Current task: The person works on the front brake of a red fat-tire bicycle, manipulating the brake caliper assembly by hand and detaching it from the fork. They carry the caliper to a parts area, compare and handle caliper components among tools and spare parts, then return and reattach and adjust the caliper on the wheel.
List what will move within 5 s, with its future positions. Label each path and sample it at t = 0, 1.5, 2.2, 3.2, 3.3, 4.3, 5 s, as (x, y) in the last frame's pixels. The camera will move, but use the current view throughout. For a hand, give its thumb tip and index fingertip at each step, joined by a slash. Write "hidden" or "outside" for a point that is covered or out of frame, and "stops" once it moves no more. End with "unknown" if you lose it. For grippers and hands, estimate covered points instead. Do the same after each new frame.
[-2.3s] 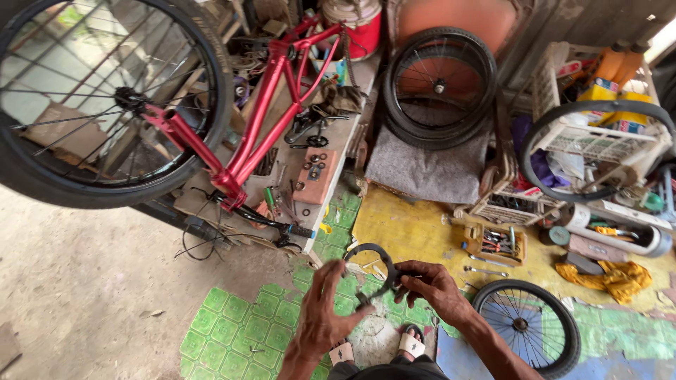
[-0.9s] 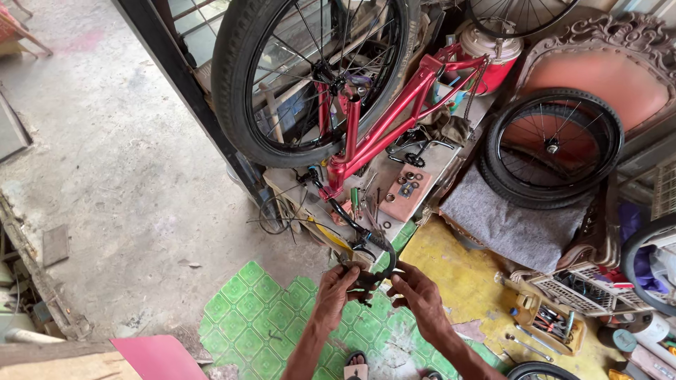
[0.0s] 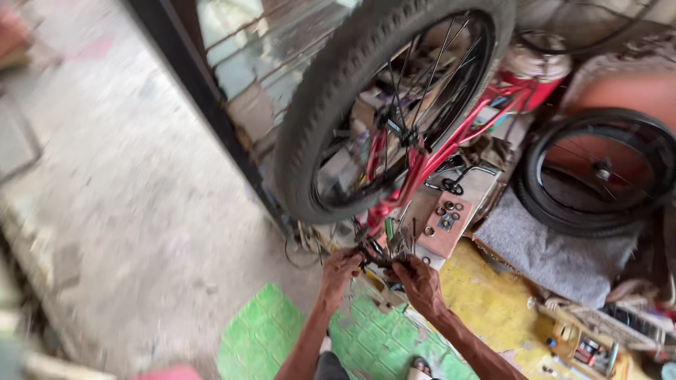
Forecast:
dark brake caliper with cable arm: (377, 262) (382, 206) (380, 203) (354, 257) (358, 267) (396, 299) (405, 297)
left hand: (368, 243)/(369, 238) (350, 175)/(365, 174) (337, 171)/(349, 167) (353, 250)/(359, 245) (359, 261)/(366, 262) (401, 296)/(410, 268) (406, 296)/(420, 281)
right hand: (386, 253)/(384, 252) (379, 195)/(379, 191) (374, 194)/(375, 188) (361, 267)/(365, 252) (366, 287)/(368, 269) (403, 306)/(413, 308) (412, 312)/(427, 310)

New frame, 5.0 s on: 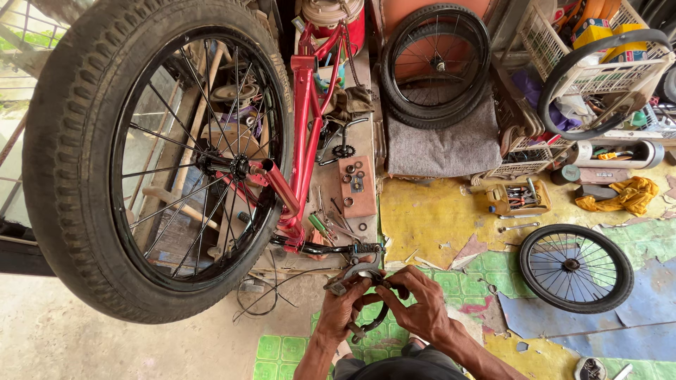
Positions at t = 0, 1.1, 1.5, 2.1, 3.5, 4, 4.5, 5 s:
dark brake caliper with cable arm: (365, 283) (364, 265) (361, 269) (373, 271) stops
left hand: (367, 280)/(369, 258) (369, 279)/(378, 272) (345, 272)/(364, 275) (351, 268)/(367, 280) (342, 255)/(393, 262) (327, 258)/(384, 265) (325, 260)/(381, 265) (331, 259)/(382, 270)
right hand: (378, 291)/(388, 282) (379, 299)/(377, 286) (415, 266)/(417, 251) (405, 266)/(390, 270) (400, 272)/(392, 278) (409, 273)/(406, 269) (405, 278)/(400, 269) (402, 276)/(398, 267)

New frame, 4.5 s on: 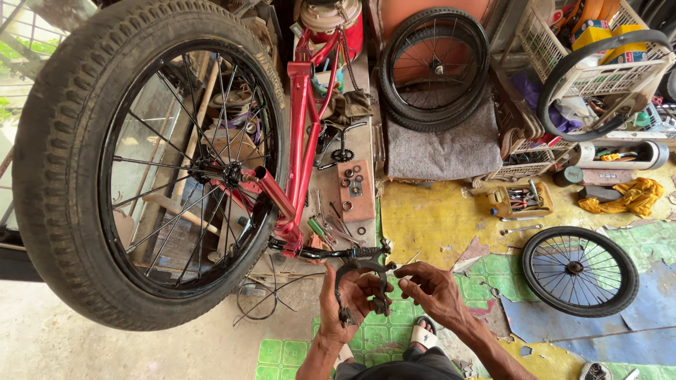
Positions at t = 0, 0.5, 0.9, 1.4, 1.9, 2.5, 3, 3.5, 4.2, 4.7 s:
dark brake caliper with cable arm: (365, 273) (366, 273) (368, 273) (363, 275) (362, 274) (384, 265) (405, 266) (413, 238) (410, 208) (411, 208)
left hand: (322, 265)/(378, 269) (328, 264)/(379, 275) (329, 264)/(382, 270) (326, 267)/(381, 268) (326, 272)/(378, 270) (352, 262)/(396, 261) (372, 261)/(414, 258) (384, 229)/(424, 230) (384, 201)/(424, 204) (380, 198)/(423, 203)
right hand: (403, 283)/(398, 274) (399, 280)/(396, 271) (399, 280)/(396, 273) (410, 282)/(406, 274) (427, 279)/(424, 274) (446, 272)/(443, 268) (463, 264)/(457, 261) (466, 246)/(461, 244) (450, 230)/(447, 226) (453, 236)/(450, 233)

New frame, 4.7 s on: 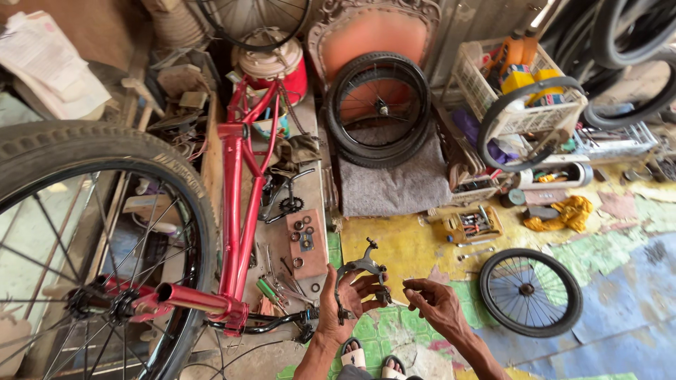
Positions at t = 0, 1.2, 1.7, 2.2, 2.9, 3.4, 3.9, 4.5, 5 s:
dark brake caliper with cable arm: (361, 272) (363, 280) (379, 273) (375, 276) (356, 281) (354, 285) (356, 294) (365, 288) (397, 292)
left hand: (328, 266)/(374, 264) (323, 270)/(375, 277) (343, 260)/(393, 272) (342, 266)/(385, 277) (324, 274)/(366, 281) (320, 279)/(366, 281) (313, 286)/(372, 288) (317, 283)/(378, 286) (363, 277)/(409, 290)
right hand: (408, 292)/(406, 285) (408, 306)/(406, 299) (424, 308)/(421, 300) (425, 309)/(422, 304) (414, 313)/(413, 305) (411, 315)/(411, 307) (412, 318)/(411, 308) (418, 326)/(415, 319) (444, 354)/(442, 346)

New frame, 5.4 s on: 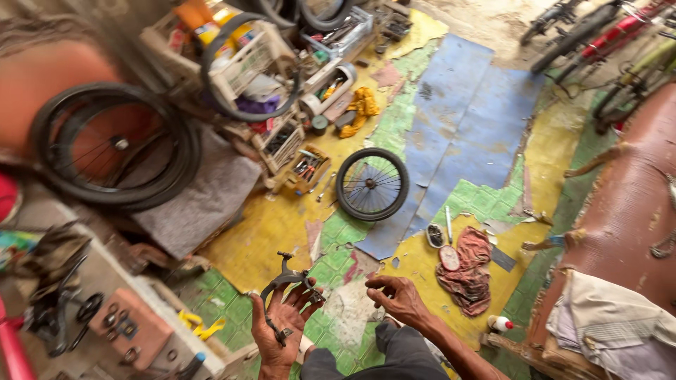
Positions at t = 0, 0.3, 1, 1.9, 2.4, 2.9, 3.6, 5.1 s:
dark brake caliper with cable arm: (287, 284) (329, 261) (367, 230) (337, 234) (368, 225) (385, 213) (411, 127) (428, 30)
left hand: (249, 294)/(296, 275) (298, 267)/(336, 253) (342, 225)/(373, 222) (311, 235)/(343, 228) (342, 222)/(371, 220) (361, 205)/(389, 208) (390, 116)/(414, 123) (413, 27)/(428, 31)
right hand: (368, 289)/(365, 282) (430, 276)/(427, 269) (452, 251)/(447, 247) (418, 243)/(415, 240) (452, 249)/(447, 247) (476, 227)/(471, 224) (494, 160)/(491, 161) (479, 14)/(475, 24)

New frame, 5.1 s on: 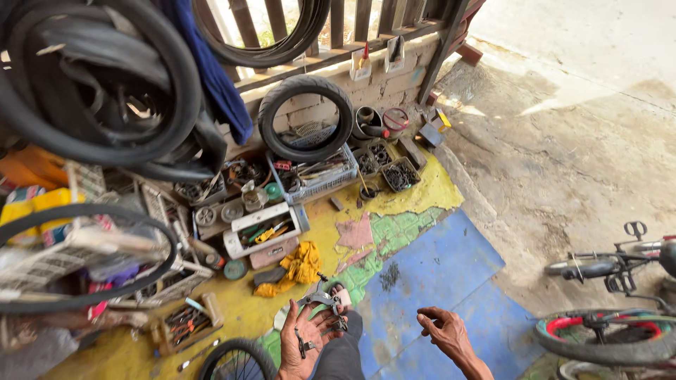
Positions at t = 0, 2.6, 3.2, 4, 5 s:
dark brake caliper with cable arm: (319, 305) hidden (339, 193) (333, 182) (332, 178)
right hand: (412, 310)/(413, 307) (375, 160)/(375, 164) (394, 153)/(393, 163) (397, 146)/(401, 157) (394, 144)/(399, 156)

